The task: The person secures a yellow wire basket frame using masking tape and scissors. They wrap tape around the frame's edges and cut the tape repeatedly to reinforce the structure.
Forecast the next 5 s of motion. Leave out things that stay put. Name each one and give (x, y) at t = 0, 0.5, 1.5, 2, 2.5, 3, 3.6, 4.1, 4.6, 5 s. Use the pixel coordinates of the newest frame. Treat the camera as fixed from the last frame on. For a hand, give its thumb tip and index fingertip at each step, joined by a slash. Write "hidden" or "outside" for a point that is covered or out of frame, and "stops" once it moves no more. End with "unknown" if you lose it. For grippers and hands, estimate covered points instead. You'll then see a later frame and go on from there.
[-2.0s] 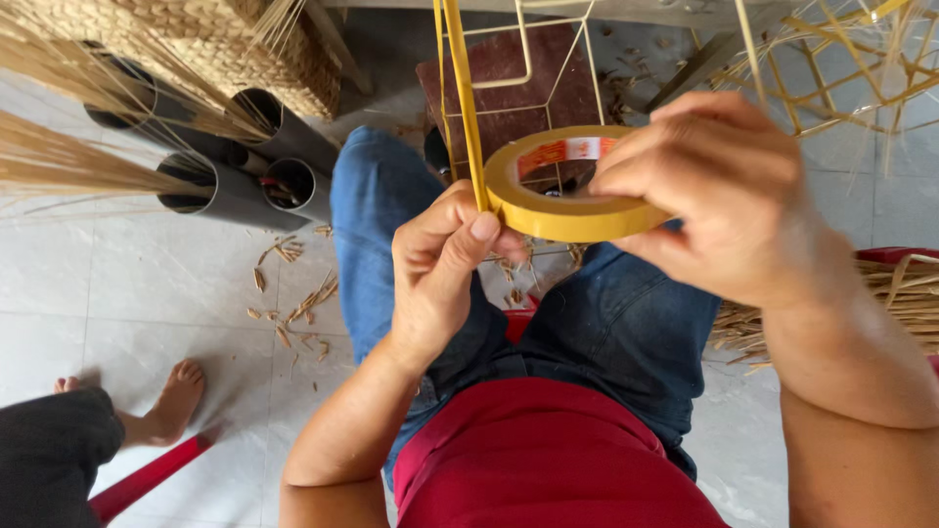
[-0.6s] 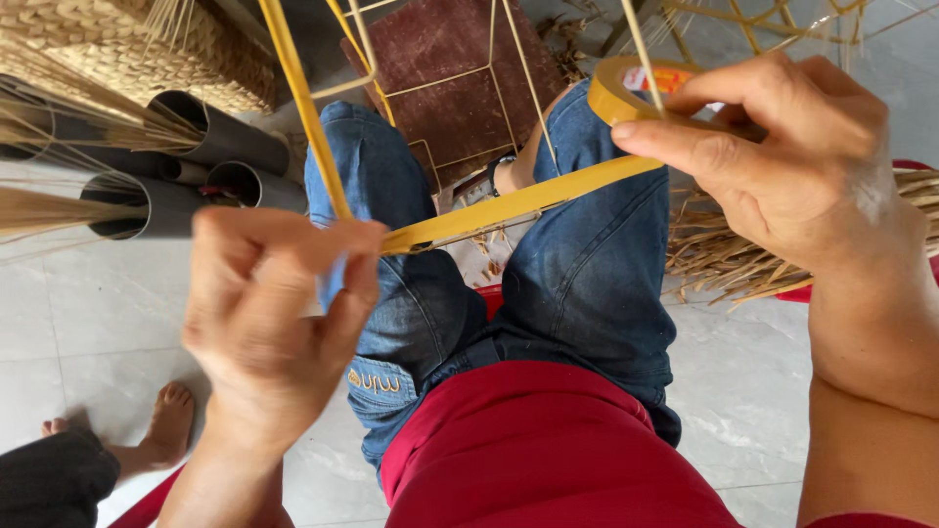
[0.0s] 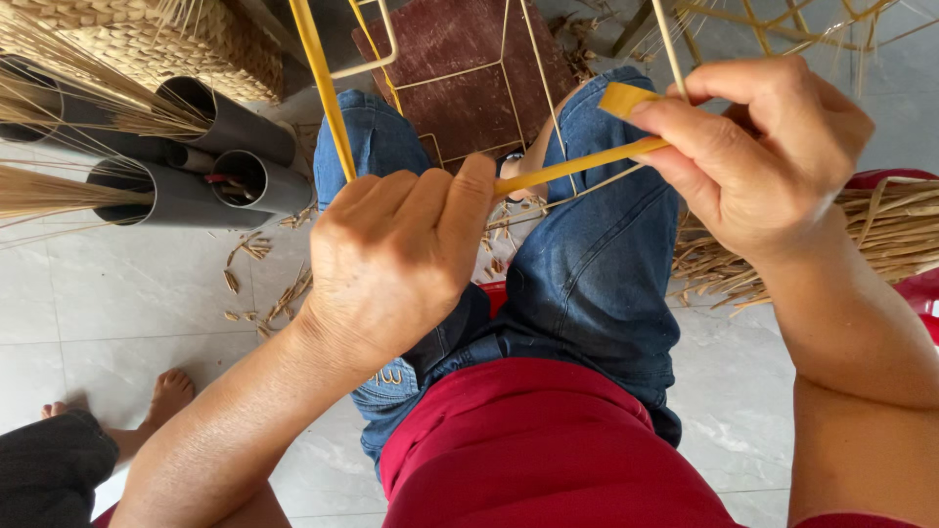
yellow tape roll: (653, 109) (594, 134) (368, 179) (393, 158) (605, 129) (860, 145) (766, 151) (733, 123) (771, 126) (771, 126)
yellow wire basket frame: (491, 88) (499, 92) (485, 97) (438, 107) (430, 103) (460, 168) (444, 155) (460, 124) (465, 112) (466, 117)
left hand: (490, 187)/(479, 147) (671, 166)/(675, 133) (255, 183)/(270, 202) (270, 161)/(285, 163) (277, 190)/(293, 182) (269, 249)/(272, 240) (218, 277)/(221, 265) (258, 221)/(252, 195) (411, 161)/(430, 110) (454, 156)/(454, 136)
right hand: (624, 165)/(640, 113) (589, 130)/(614, 129) (381, 196)/(369, 154) (383, 162)/(377, 121) (573, 147)/(548, 118) (803, 158)/(827, 128) (761, 168)/(784, 134) (716, 142)/(719, 120) (512, 155)/(497, 119) (509, 147)/(496, 129)

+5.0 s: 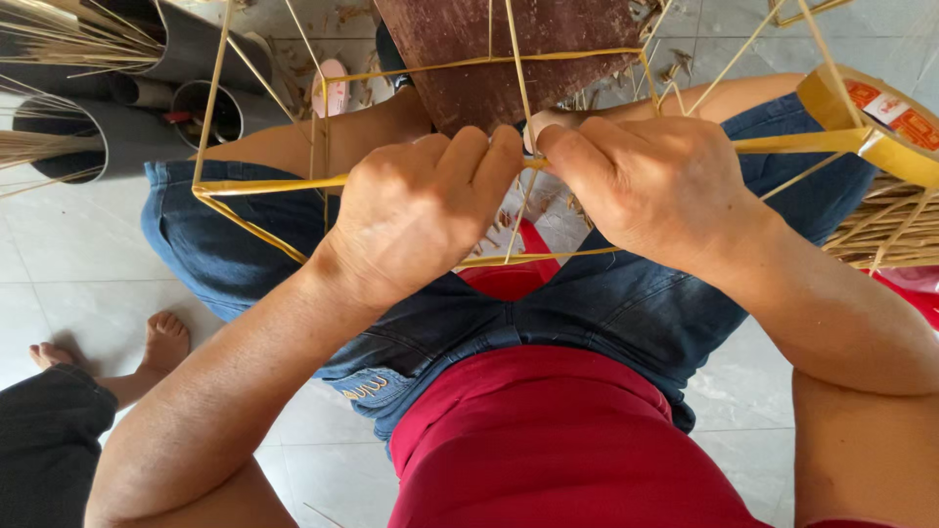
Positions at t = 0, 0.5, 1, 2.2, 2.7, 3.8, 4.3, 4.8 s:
yellow tape roll: (877, 122) (877, 122) (877, 122) (790, 372) (515, 364) outside (911, 242) (912, 300)
yellow wire basket frame: (514, 117) (515, 121) (514, 107) (631, 226) (596, 228) (566, 199) (590, 222) (586, 231)
left hand: (494, 170)/(496, 147) (366, 172)/(325, 152) (532, 162)/(543, 140) (700, 493)/(646, 452) (415, 364)/(414, 334) (382, 343)/(375, 348) (378, 355)/(360, 336) (499, 344)/(499, 329)
right hand: (565, 159)/(552, 138) (677, 141)/(659, 104) (727, 172)/(754, 100) (771, 320)/(835, 312) (530, 395)/(568, 385) (857, 315)/outside (839, 276)/(903, 237) (635, 320)/(640, 293)

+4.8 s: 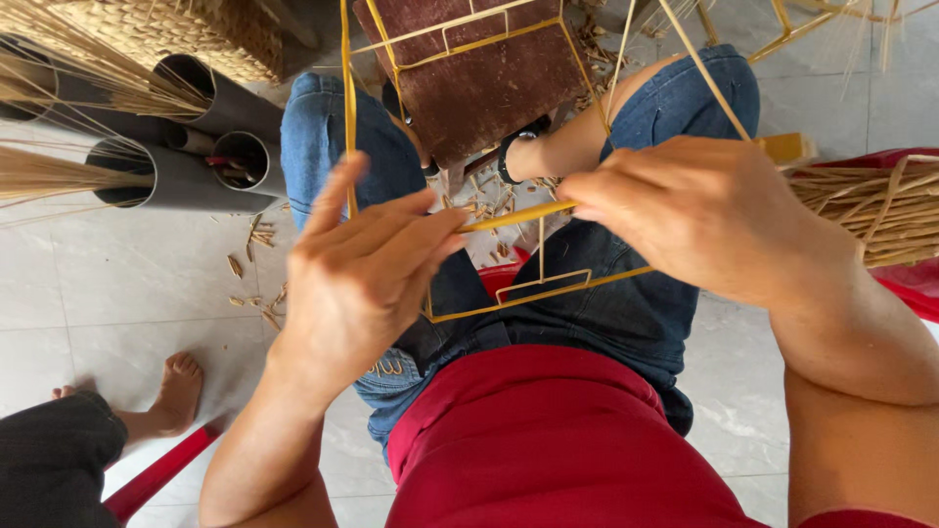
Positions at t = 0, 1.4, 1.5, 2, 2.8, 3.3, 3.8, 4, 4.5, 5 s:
yellow tape roll: (782, 150) (673, 233) (600, 241) (351, 129) (768, 222) (863, 130) (826, 92) (795, 90) (717, 33) (717, 33)
yellow wire basket frame: (521, 132) (500, 164) (490, 178) (515, 134) (468, 118) (442, 186) (463, 155) (468, 136) (468, 105) (466, 110)
left hand: (460, 237)/(456, 214) (627, 334)/(575, 306) (557, 330)/(513, 292) (281, 131)/(283, 119) (237, 217)/(224, 197) (164, 275)/(173, 277) (155, 286)/(167, 282) (169, 269)/(180, 253) (279, 202)/(277, 183) (480, 191)/(477, 194)
right hand: (581, 225)/(578, 194) (647, 211)/(669, 189) (596, 233)/(612, 200) (410, 181)/(433, 148) (836, 341)/(773, 268) (809, 215)/(861, 169) (780, 161)/(833, 129) (778, 151)/(815, 117) (543, 189)/(530, 140) (520, 193)/(524, 171)

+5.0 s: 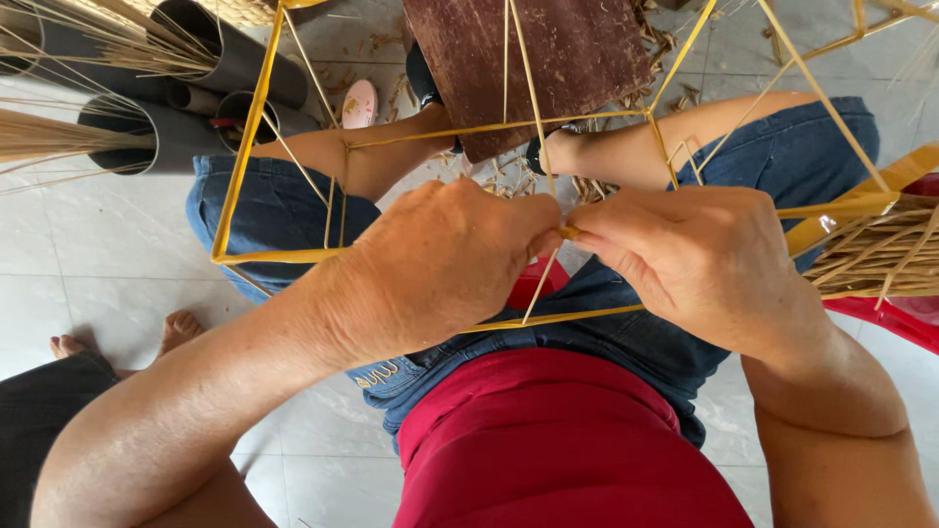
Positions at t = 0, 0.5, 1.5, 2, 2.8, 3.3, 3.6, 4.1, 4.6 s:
yellow tape roll: (866, 201) (866, 201) (918, 192) (932, 214) (627, 482) (856, 493) (852, 353) (870, 347) (917, 434)
yellow wire basket frame: (528, 147) (529, 147) (561, 154) (517, 150) (641, 210) (618, 226) (626, 230) (611, 242) (610, 222)
left hand: (536, 244)/(530, 241) (335, 267)/(317, 253) (667, 223)/(708, 186) (872, 247)/(851, 236) (454, 371)/(455, 319) (454, 354)/(455, 320) (435, 322)/(438, 309) (449, 319)/(435, 305) (428, 301)/(410, 299)
right hand: (577, 245)/(586, 224) (659, 250)/(687, 227) (848, 200)/(917, 127) (850, 178)/(857, 186) (589, 361)/(659, 358) outside/(885, 511) (902, 456)/(907, 423) (932, 425)/(927, 401) outside

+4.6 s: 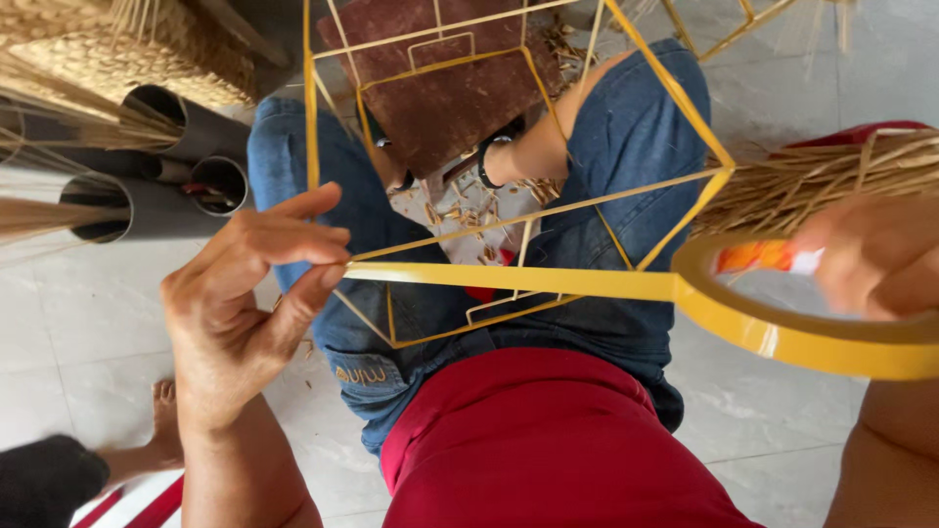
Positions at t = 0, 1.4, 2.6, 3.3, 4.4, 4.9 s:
yellow tape roll: (814, 305) (774, 170) (658, 174) (680, 224) (661, 92) (654, 91)
yellow wire basket frame: (491, 161) (501, 153) (492, 156) (472, 136) (551, 47) outside
left hand: (346, 257)/(326, 254) (343, 245)/(349, 235) (513, 222)/(470, 228) (716, 183)/(675, 176) (611, 187)/(597, 153) (580, 176)/(602, 131)
right hand: (881, 325)/(871, 309) (767, 188)/(762, 145) (663, 169)/(668, 142) (642, 236)/(645, 221) (707, 117)/(701, 52) unknown

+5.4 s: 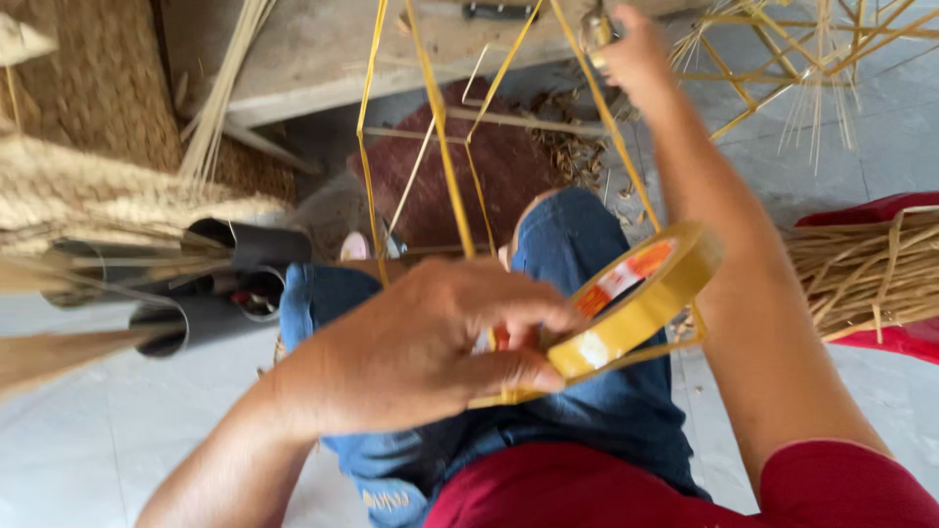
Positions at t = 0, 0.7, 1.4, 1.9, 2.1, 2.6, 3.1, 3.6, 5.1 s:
yellow tape roll: (634, 301) (683, 295) (667, 277) (312, 250) (290, 291) (229, 360) (223, 289) (80, 379) (626, 407)
yellow wire basket frame: (499, 198) (520, 341) (505, 353) (505, 333) (494, 327) (576, 208) (471, 283) (471, 261) (451, 347)
metal scissors: (599, 32) (706, 470) (615, 524) outside hidden (856, 520) (659, 478) (651, 503) outside
left hand: (562, 387)/(587, 335) (584, 366)/(612, 324) (603, 341)/(626, 295) (344, 303)/(341, 278) (345, 360)/(326, 323) (284, 397)/(265, 364) (269, 327)/(251, 286) (206, 386)/(164, 361) (413, 389)/(402, 387)
right hand: (575, 40)/outside (736, 479)/(724, 368) (668, 415)/(655, 326) (572, 355)/(597, 321) (551, 327)/(566, 266) (882, 189)/(885, 151) (671, 353)/(663, 327) (649, 392)/(641, 373) (748, 464)/(660, 341)

